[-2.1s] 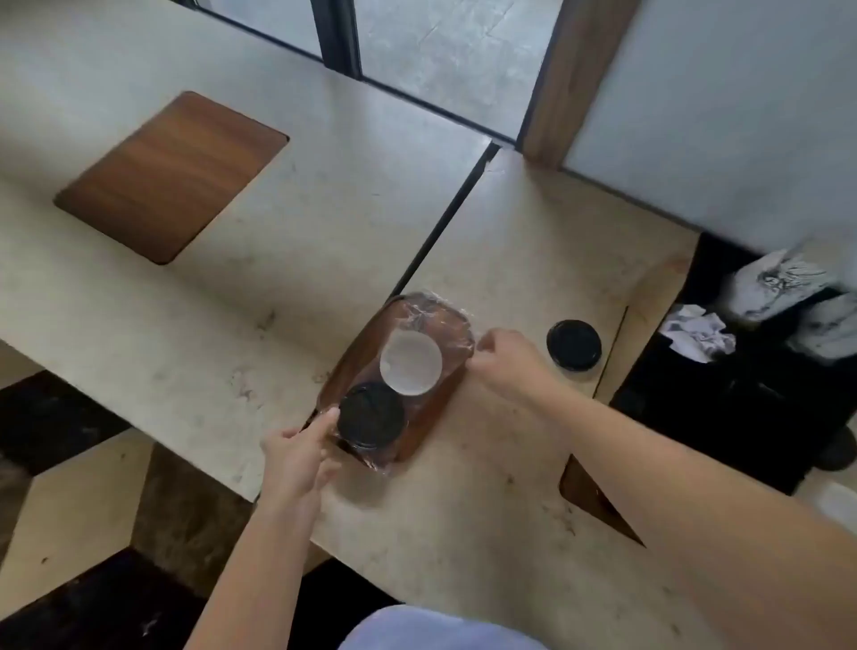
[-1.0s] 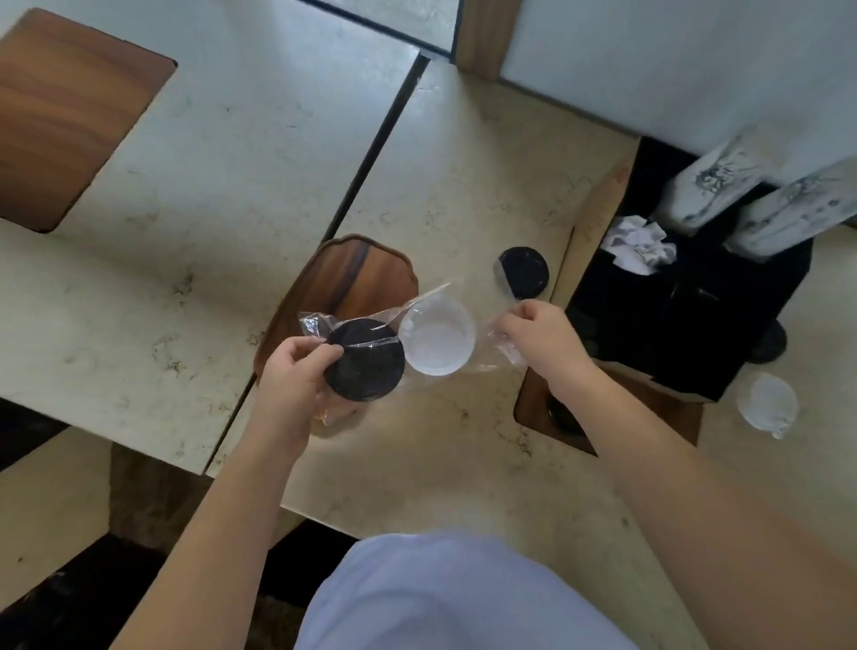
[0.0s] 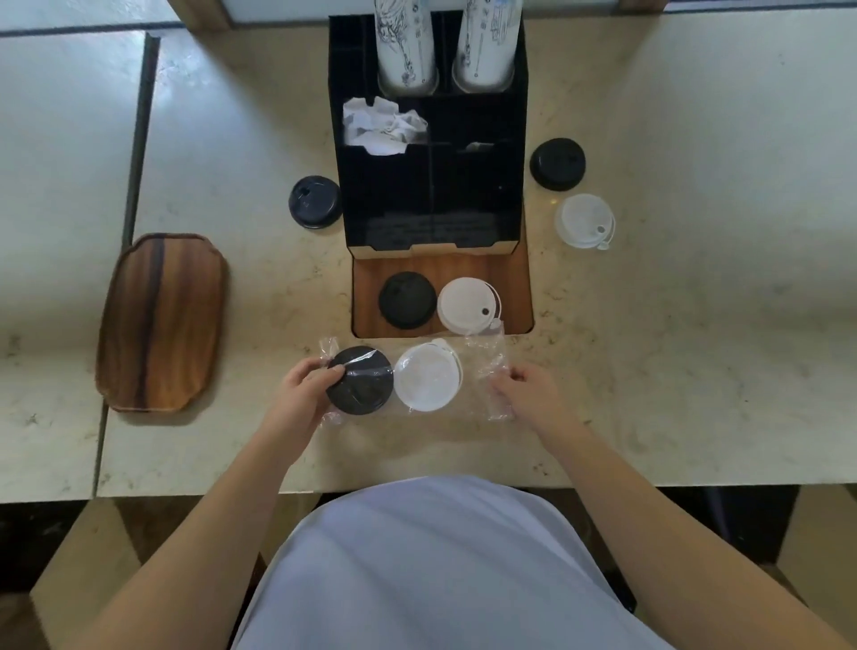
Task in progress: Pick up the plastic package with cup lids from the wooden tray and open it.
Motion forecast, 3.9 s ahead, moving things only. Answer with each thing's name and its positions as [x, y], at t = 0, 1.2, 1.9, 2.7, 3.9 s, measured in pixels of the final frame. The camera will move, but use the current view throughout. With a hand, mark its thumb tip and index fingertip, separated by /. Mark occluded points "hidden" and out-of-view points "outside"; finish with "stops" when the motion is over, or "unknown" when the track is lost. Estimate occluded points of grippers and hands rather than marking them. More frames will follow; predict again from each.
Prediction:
clear plastic bag: [422, 378] [423, 381] [423, 376] [449, 373] [437, 373]
left hand: [341, 372]/[340, 371] [446, 411]/[448, 358] [449, 410]/[446, 356] [450, 400]/[447, 348] [419, 396]/[401, 345]
right hand: [492, 376]/[496, 393] [482, 371]/[495, 380] [472, 357]/[483, 371] [528, 358]/[530, 368] [499, 367]/[506, 374]

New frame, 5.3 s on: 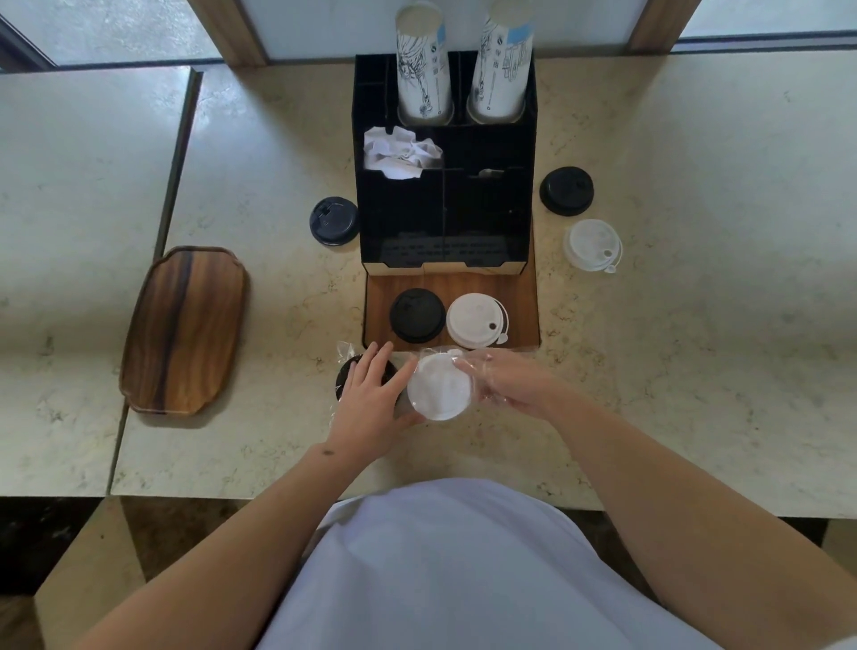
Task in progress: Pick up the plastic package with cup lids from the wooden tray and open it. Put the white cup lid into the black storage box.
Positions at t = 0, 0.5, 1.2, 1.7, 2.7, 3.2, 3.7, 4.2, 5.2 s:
clear plastic bag: [428, 385] [424, 390] [440, 386] [440, 388] [444, 380] [444, 381] [435, 395] [457, 393] [447, 386]
stack of white cup lids: [439, 386] [453, 394] [560, 355] [467, 215] [474, 229] stops
stack of black cup lids: [362, 379] [378, 388] [380, 387] [379, 383] [382, 380] [382, 383] [376, 395] [417, 390] [409, 386]
left hand: [425, 408]/[411, 359] [388, 413]/[394, 359] [394, 412]/[397, 360] [390, 415]/[397, 368] [397, 415]/[398, 359] [397, 414]/[399, 360] [350, 386]/[350, 393] [390, 389]/[398, 393] [371, 380]/[386, 388]
right hand: [451, 359]/[445, 363] [471, 392]/[467, 387] [543, 333]/[558, 322] [478, 248]/[482, 211] [488, 250]/[477, 226] [532, 349]/[526, 349] [482, 398]/[456, 386] [469, 391]/[458, 386] [455, 389]/[436, 378]

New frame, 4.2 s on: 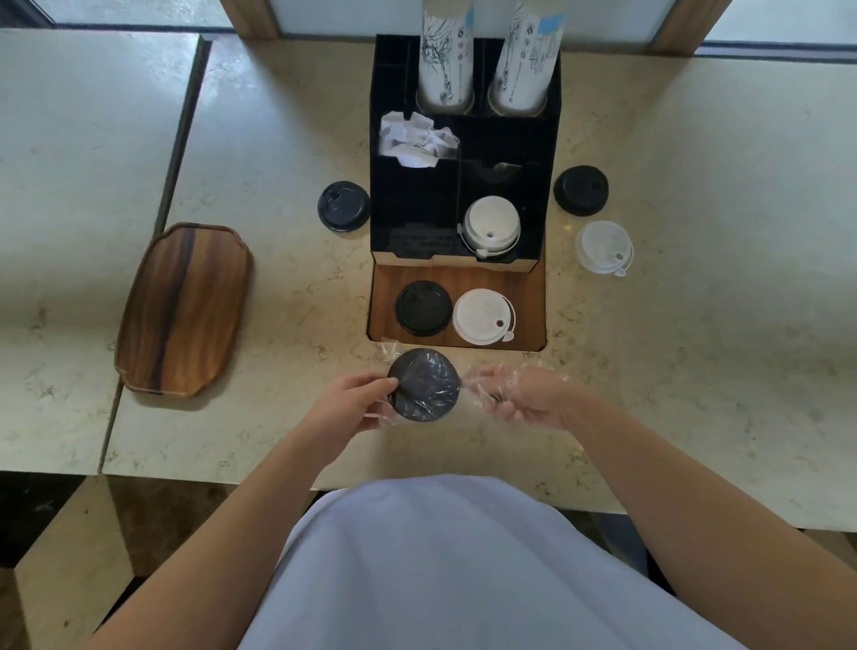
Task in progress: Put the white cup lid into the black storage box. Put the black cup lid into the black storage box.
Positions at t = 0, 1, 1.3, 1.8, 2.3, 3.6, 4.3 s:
clear plastic bag: [462, 389] [454, 380] [442, 383] [383, 369] [365, 335] [390, 368] [326, 341]
stack of black cup lids: [423, 385] [417, 379] [420, 379] [451, 359] [447, 243] [411, 220] [411, 220]
left hand: [395, 382]/[402, 386] [376, 371]/[391, 381] [349, 373]/[361, 380] [290, 386]/[293, 390] [287, 384]/[290, 387] [292, 389]/[295, 390] [267, 411]/[271, 409]
right hand: [474, 388]/[463, 382] [460, 385]/[442, 373] [443, 377]/[442, 384] [470, 352]/[468, 362] [446, 241]/[467, 241] [433, 255]/[449, 268] [363, 271]/[368, 271]

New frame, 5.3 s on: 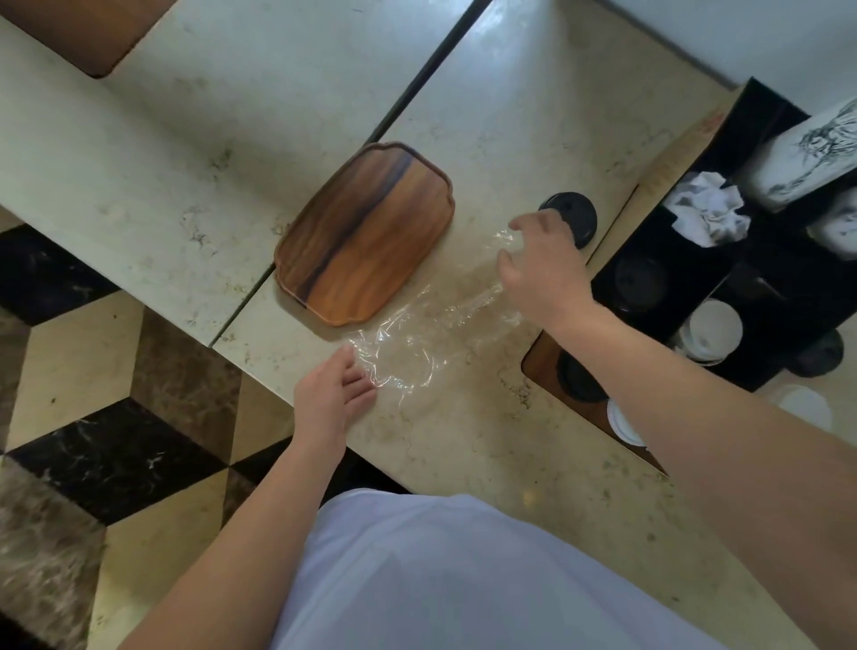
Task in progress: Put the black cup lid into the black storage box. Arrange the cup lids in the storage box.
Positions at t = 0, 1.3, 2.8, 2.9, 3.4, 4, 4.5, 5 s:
white cup lid: [624, 422] [624, 422] [632, 411] [630, 410] [652, 429] [662, 452] [656, 447] [654, 452]
white cup lid: [803, 407] [803, 407] [803, 407] [803, 407] [803, 407] [803, 407] [785, 419] [719, 466]
left hand: [353, 343]/[360, 361] [388, 401]/[390, 409] [611, 392]/[613, 392] [613, 394]/[624, 398] [682, 389]/[678, 398] [698, 422]/[703, 438] [695, 416]/[697, 434] [691, 412]/[699, 438]
right hand: [505, 250]/[515, 225] [516, 346]/[511, 300] [618, 437]/[665, 388] [615, 428]/[660, 390] [687, 403]/[653, 436] [769, 435]/[778, 444] [777, 451]/[816, 404] [741, 459]/[695, 473]

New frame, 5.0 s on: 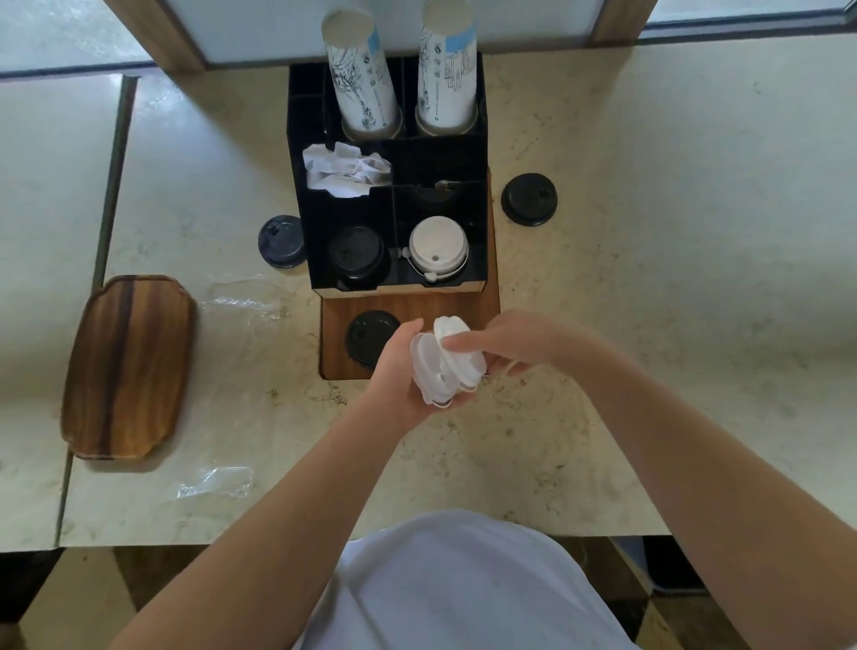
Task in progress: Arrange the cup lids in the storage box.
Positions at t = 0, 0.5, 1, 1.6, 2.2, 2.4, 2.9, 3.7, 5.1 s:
white cup lid: [435, 370] [426, 374] [401, 365] [432, 244] [432, 233] [429, 225] [430, 227] [433, 251] [426, 231]
white cup lid: [461, 350] [433, 366] [409, 358] [439, 241] [436, 232] [435, 225] [442, 224] [442, 250] [434, 229]
left hand: [428, 323]/[453, 336] [408, 318]/[441, 348] [402, 333]/[411, 333] [412, 237]/[415, 239] [406, 184]/[427, 221] [399, 210]/[414, 217] [392, 240]/[408, 236] [397, 246]/[420, 250] [411, 229]/[425, 230]
right hand: [440, 340]/[471, 364] [412, 362]/[453, 372] [376, 375]/[407, 349] [421, 278]/[460, 214] [423, 269]/[449, 204] [424, 265]/[452, 202] [414, 259]/[446, 198] [422, 295]/[422, 209] [400, 263]/[442, 188]

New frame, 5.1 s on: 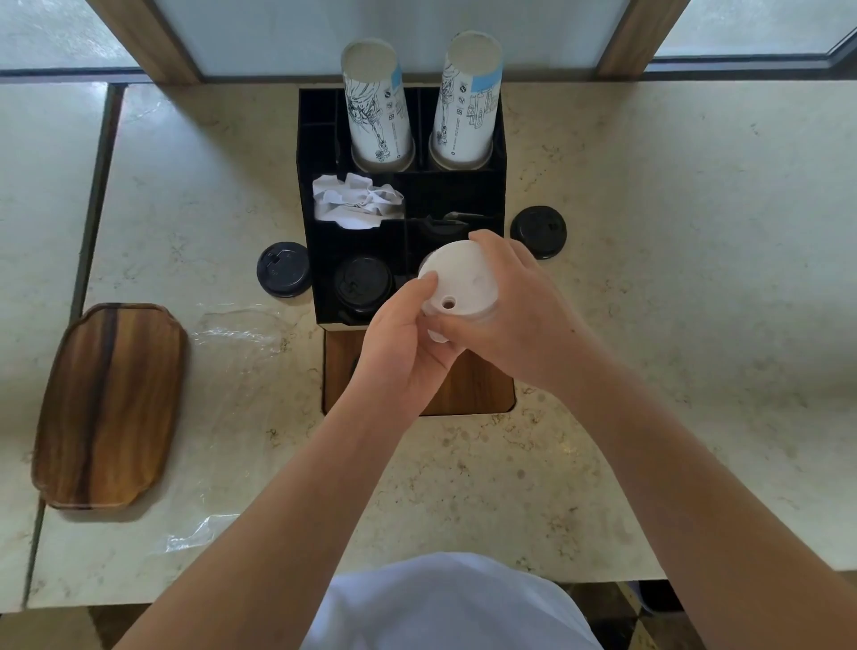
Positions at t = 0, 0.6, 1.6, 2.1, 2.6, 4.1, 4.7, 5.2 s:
white cup lid: [457, 284] [464, 306] [443, 272] stops
white cup lid: [459, 276] [467, 300] [443, 266] stops
black cup lid: [387, 347] [387, 347] [387, 347] [387, 347] [387, 347] [356, 337] [400, 333] [508, 216]
left hand: [437, 278]/[447, 274] [459, 306]/[457, 306] [432, 287]/[432, 287] [428, 271]/[438, 272] [434, 266]/[434, 274] [370, 356]/[368, 350] [388, 318]/[442, 345] [457, 273]/[494, 273]
right hand: [427, 315]/[468, 234] [443, 336]/[472, 278] [430, 296]/[453, 248] [445, 297]/[459, 245] [444, 297]/[456, 246] [392, 367]/[400, 339] [423, 345]/[411, 332] [541, 249]/[562, 222]

